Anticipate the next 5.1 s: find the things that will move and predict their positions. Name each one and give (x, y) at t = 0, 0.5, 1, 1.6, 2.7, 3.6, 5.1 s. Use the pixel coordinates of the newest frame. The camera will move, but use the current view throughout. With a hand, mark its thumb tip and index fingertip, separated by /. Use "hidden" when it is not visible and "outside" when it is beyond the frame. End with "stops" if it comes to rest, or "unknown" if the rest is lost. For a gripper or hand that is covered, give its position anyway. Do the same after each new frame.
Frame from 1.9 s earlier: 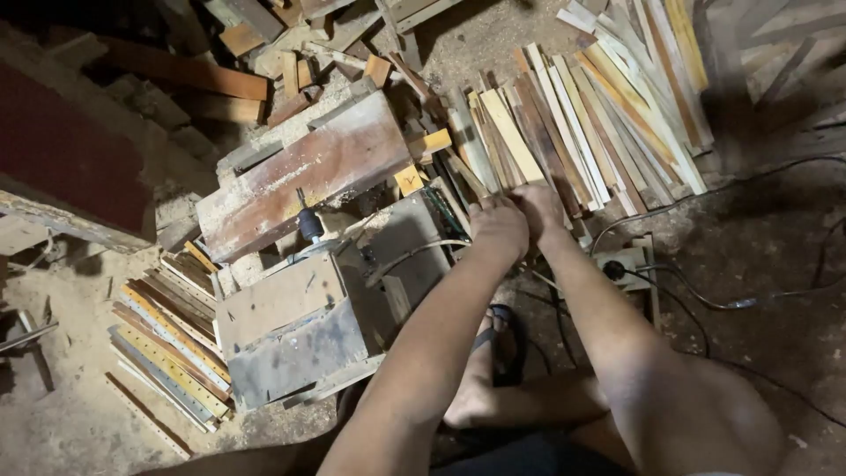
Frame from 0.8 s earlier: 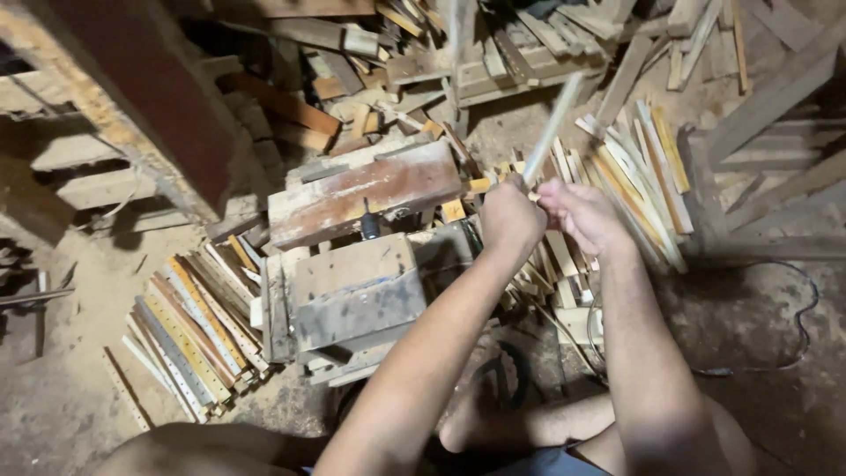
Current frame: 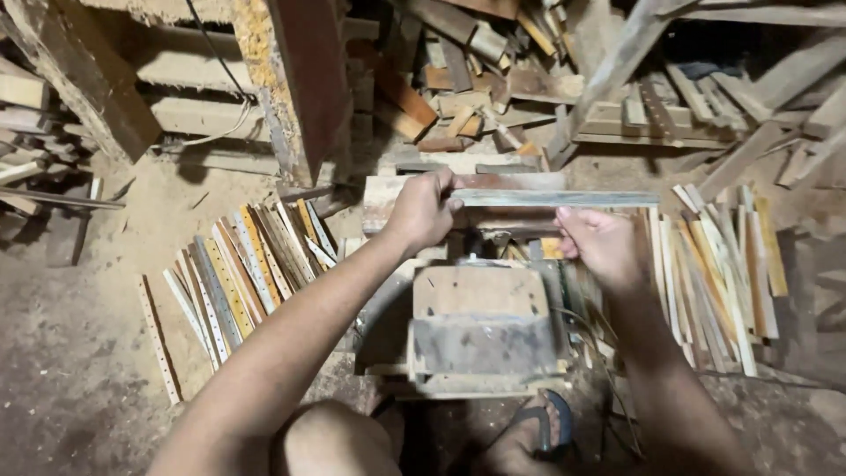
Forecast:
gray-blue wooden strip: (549, 198) (508, 185) (502, 197) (530, 197) (533, 207) (525, 206) (507, 205)
left hand: (458, 203)/(461, 193) (431, 190)/(434, 181) (428, 200)/(427, 190) (458, 209)/(460, 200) (463, 215)/(463, 211) (456, 216)/(452, 214) (440, 214)/(436, 210)
right hand: (563, 207)/(559, 223) (505, 194)/(511, 180) (522, 203)/(525, 188) (487, 206)/(501, 195) (491, 213)/(508, 206) (482, 212)/(494, 203) (502, 212)/(516, 202)

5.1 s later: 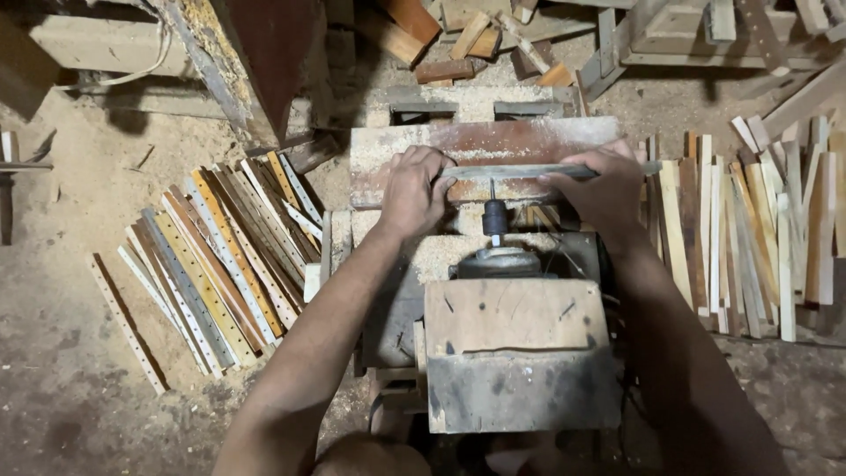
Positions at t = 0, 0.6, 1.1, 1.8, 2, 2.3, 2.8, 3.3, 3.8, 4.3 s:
gray-blue wooden strip: (545, 171) (541, 162) (534, 163) (534, 165) (522, 162) (523, 166) (515, 175) (502, 162) (494, 170) (489, 173)
left hand: (452, 180)/(447, 176) (451, 167)/(465, 146) (456, 175)/(452, 168) (455, 177)/(449, 172) (436, 177)/(431, 169) (463, 177)/(458, 170) (464, 185)/(458, 184) (453, 177)/(455, 164) (455, 182)/(452, 176) (459, 183)/(452, 181)
right hand: (537, 180)/(559, 166) (533, 169)/(548, 155) (525, 171)/(545, 156) (522, 168)/(539, 159) (538, 176)/(557, 158) (537, 175)/(559, 158) (535, 178)/(556, 168) (534, 178)/(549, 158) stops

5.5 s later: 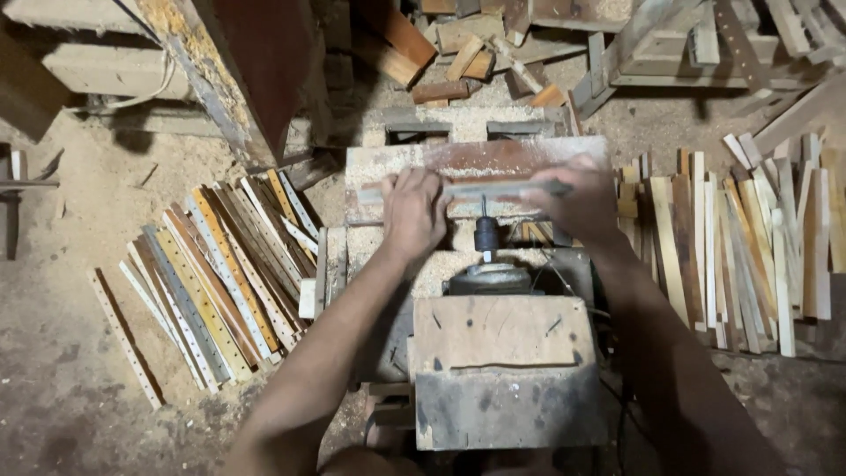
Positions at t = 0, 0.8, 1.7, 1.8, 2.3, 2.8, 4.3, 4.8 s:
gray-blue wooden strip: (465, 190) (447, 191) (429, 188) (429, 189) (425, 189) (410, 188) (392, 194) (396, 193)
right hand: (519, 196)/(530, 184) (511, 197)/(516, 188) (508, 192)/(513, 181) (507, 192)/(512, 181) (505, 189)/(509, 176) (511, 193)/(513, 179) (496, 193)/(496, 179) (496, 191)/(494, 181)

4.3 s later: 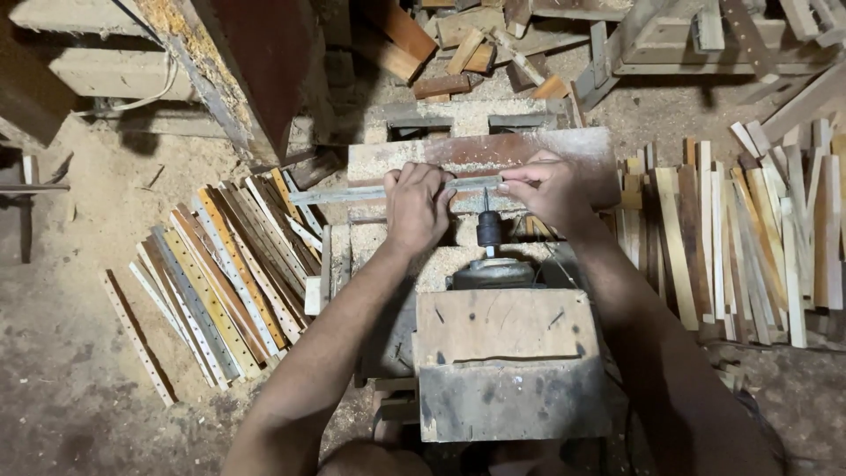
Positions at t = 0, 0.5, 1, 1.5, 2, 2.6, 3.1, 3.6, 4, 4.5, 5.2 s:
gray-blue wooden strip: (395, 190) (398, 190) (391, 156) (194, 236) (233, 261) (214, 276) stops
tan wooden strip: hidden hidden hidden hidden hidden hidden hidden (667, 274) (700, 237) (683, 237) (734, 270)
left hand: (452, 194)/(447, 188) (449, 191)/(442, 189) (363, 210)/(363, 193) (163, 280)/(153, 267) (218, 287)/(197, 282) (496, 186)/(488, 137) (758, 244)/(738, 222) (743, 255)/(716, 233) (729, 178)/(704, 155) (722, 196)/(692, 169) (700, 267)/(668, 247)
right hand: (499, 187)/(498, 172) (499, 184)/(496, 175) (415, 164)/(403, 148) (141, 291)/(148, 283) (193, 295)/(203, 287) (688, 161)/(691, 127) (664, 278)/(669, 269) (669, 281)/(661, 286) (745, 280)/(740, 258) (710, 265)/(707, 269) (643, 289)/(646, 289)

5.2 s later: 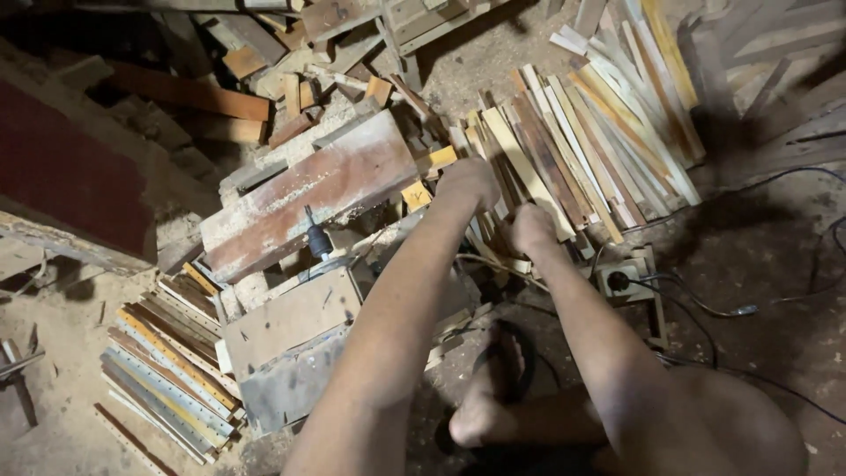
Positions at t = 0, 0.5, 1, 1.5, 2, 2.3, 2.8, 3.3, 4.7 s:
cream and brown wooden strip: (500, 205) (467, 155) (319, 180) (227, 151) (348, 176) (355, 167) (351, 170) (352, 174) (343, 182)
left hand: (496, 192)/(479, 185) (389, 107)/(378, 99) (226, 209)/(219, 212) (250, 218)/(247, 211) (289, 213)/(288, 204) (296, 212)/(293, 205) (294, 214)/(290, 210) (294, 220)/(291, 216) (290, 223)/(286, 226)
right hand: (502, 225)/(510, 223) (510, 192)/(498, 183) (403, 154)/(402, 135) (240, 173)/(221, 150) (314, 209)/(310, 181) (319, 200)/(319, 184) (317, 198)/(318, 186) (321, 200)/(318, 192) (306, 214)/(306, 200)

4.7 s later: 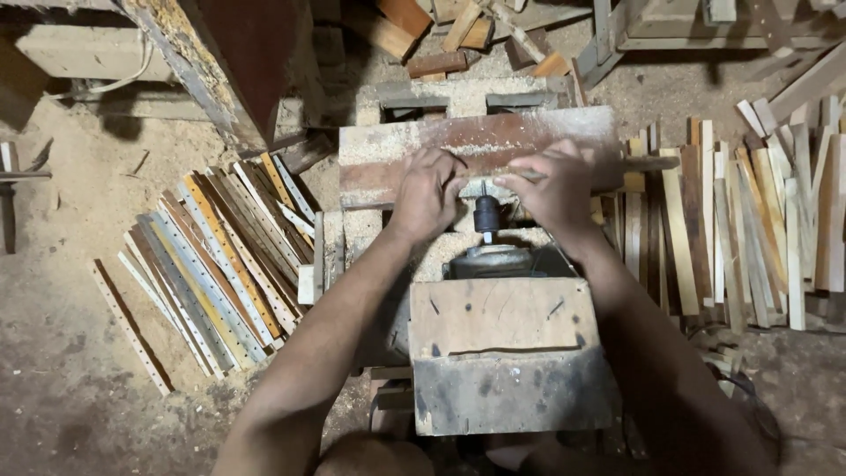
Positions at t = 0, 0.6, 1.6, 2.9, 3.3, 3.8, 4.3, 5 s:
cream and brown wooden strip: (566, 168) (545, 159) (541, 166) (528, 169) (510, 156) (510, 161) (504, 167) (496, 161)
left hand: (466, 180)/(459, 180) (447, 175)/(439, 170) (454, 171)/(453, 169) (452, 179)/(446, 182) (430, 170)/(423, 166) (454, 174)/(449, 170) (456, 180)/(450, 177) (451, 173)/(446, 167)
right hand: (501, 182)/(510, 166) (521, 174)/(537, 156) (515, 162)/(535, 158) (508, 176)/(522, 164) (519, 167)/(540, 147) (525, 169)/(539, 154) (523, 174)/(538, 162) (527, 170)/(539, 151)

